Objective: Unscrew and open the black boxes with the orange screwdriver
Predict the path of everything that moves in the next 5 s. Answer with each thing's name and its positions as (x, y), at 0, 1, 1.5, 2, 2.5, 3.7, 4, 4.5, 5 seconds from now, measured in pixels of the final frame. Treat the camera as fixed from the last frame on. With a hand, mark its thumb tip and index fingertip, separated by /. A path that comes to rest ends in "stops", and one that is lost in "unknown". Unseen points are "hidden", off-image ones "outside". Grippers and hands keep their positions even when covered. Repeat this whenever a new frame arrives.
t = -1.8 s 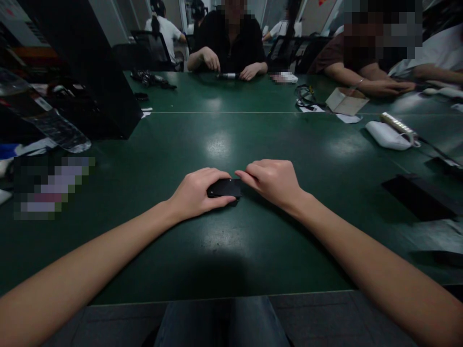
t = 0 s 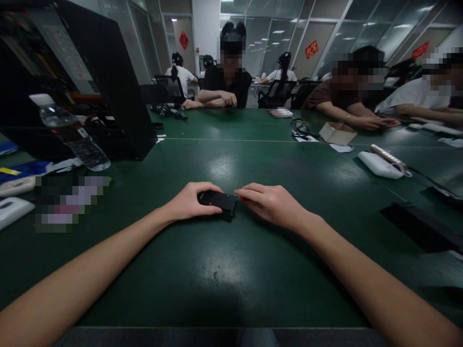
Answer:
orange screwdriver: hidden (248, 191) (238, 185) stops
left hand: (222, 211)/(224, 196) (225, 214)/(226, 198) (227, 213)/(227, 198) (222, 209)/(223, 194) (219, 204)/(221, 191) (215, 206)/(218, 192) stops
right hand: (246, 202)/(233, 195) (252, 196)/(243, 188) (235, 208)/(236, 193) (233, 206)/(231, 196) stops

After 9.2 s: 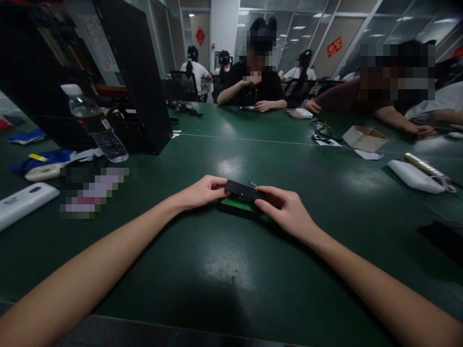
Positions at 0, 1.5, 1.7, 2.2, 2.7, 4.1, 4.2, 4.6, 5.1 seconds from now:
small black box with lid: (242, 194) (244, 192) (244, 192) (242, 199) (239, 203) (243, 203) (242, 202) (240, 198) (240, 198)
left hand: (234, 195)/(241, 193) (231, 193)/(240, 188) (231, 206)/(243, 193) (229, 199)/(240, 189) (229, 201)/(240, 194) (236, 199)/(243, 195) (236, 193)/(241, 195) (235, 189)/(237, 199) (236, 187)/(228, 202)
right hand: (255, 202)/(253, 191) (256, 200)/(255, 187) (256, 200)/(255, 187) (254, 206)/(250, 193) (251, 211)/(248, 198) (258, 200)/(249, 199) (261, 196)/(251, 200) (259, 195)/(259, 205) (257, 195)/(256, 205)

